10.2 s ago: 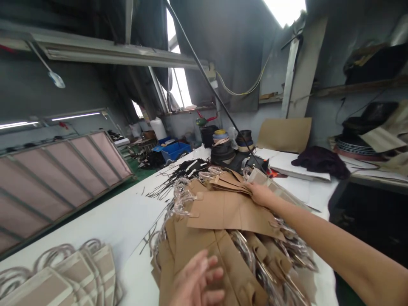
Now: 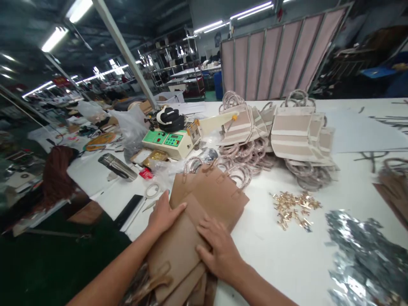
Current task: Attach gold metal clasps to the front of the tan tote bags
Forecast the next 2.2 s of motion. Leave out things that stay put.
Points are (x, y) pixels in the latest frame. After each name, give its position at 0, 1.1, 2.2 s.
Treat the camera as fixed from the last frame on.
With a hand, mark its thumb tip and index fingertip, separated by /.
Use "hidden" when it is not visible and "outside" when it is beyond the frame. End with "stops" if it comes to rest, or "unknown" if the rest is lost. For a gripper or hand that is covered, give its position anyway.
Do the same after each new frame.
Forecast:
stack of tan tote bag panels: (194, 229) (223, 258) (214, 284)
left hand: (184, 202)/(171, 189) (226, 268)/(218, 218) (210, 269)/(210, 248)
right hand: (201, 247)/(197, 229) (243, 241)/(232, 231) (241, 246)/(234, 241)

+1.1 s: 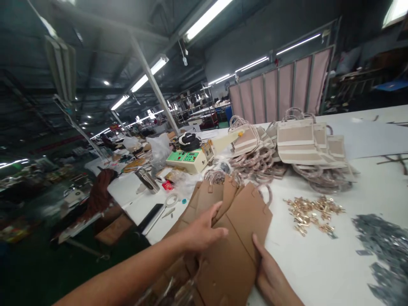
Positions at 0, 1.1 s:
stack of tan tote bag panels: (233, 242) (226, 273)
left hand: (229, 232)/(225, 201) (217, 235)/(218, 227)
right hand: (253, 232)/(244, 229) (252, 238)/(246, 238)

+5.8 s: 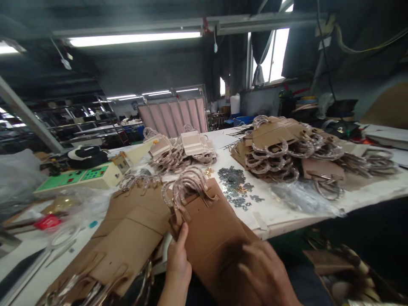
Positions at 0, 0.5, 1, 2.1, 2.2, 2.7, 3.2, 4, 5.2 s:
small stack of tan tote bags: (214, 238) (221, 234) (220, 248) (222, 228) (222, 228) (222, 227) (221, 225) (221, 227) (213, 237)
gold metal clasp: hidden hidden hidden (244, 188) (244, 186) (243, 191) (248, 188) (207, 215) (200, 220)
left hand: (187, 223)/(185, 218) (202, 224)/(202, 220) (200, 232)/(201, 229) (199, 214)/(190, 213) (199, 215)/(191, 212) (204, 214)/(201, 211) (200, 205)/(197, 207) (195, 213)/(190, 210) (189, 222)/(194, 228)
right hand: (243, 256)/(242, 239) (234, 279)/(229, 273) (253, 282)/(252, 275) (248, 189)/(247, 189) (246, 187)/(246, 187) (244, 193)/(246, 193) (248, 187)/(248, 190) (210, 217)/(211, 219) (199, 223)/(201, 218)

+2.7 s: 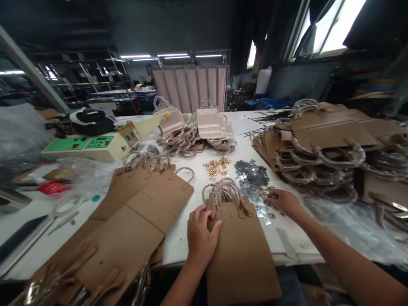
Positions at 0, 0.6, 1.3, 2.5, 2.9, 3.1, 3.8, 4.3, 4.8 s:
small stack of tan tote bags: (239, 245) (239, 244) (235, 242) (228, 260) (225, 262) (226, 262) (225, 261) (228, 265) (227, 251)
gold metal clasp: (265, 196) (277, 197) (221, 225) (211, 228) (206, 232) (206, 231) (203, 229) (205, 228) hidden
left hand: (217, 221)/(213, 215) (213, 212)/(209, 211) (206, 218)/(199, 209) (197, 231)/(203, 237) (197, 233)/(204, 235) (198, 233)/(204, 237) (200, 229)/(205, 227) (198, 230)/(204, 230) (201, 227)/(195, 221)
right hand: (266, 199)/(268, 199) (278, 197)/(275, 198) (226, 229)/(226, 233) (210, 233)/(211, 224) (207, 235)/(206, 229) (204, 235)/(205, 232) (206, 233)/(203, 237) (205, 231)/(205, 227) (236, 214)/(235, 218)

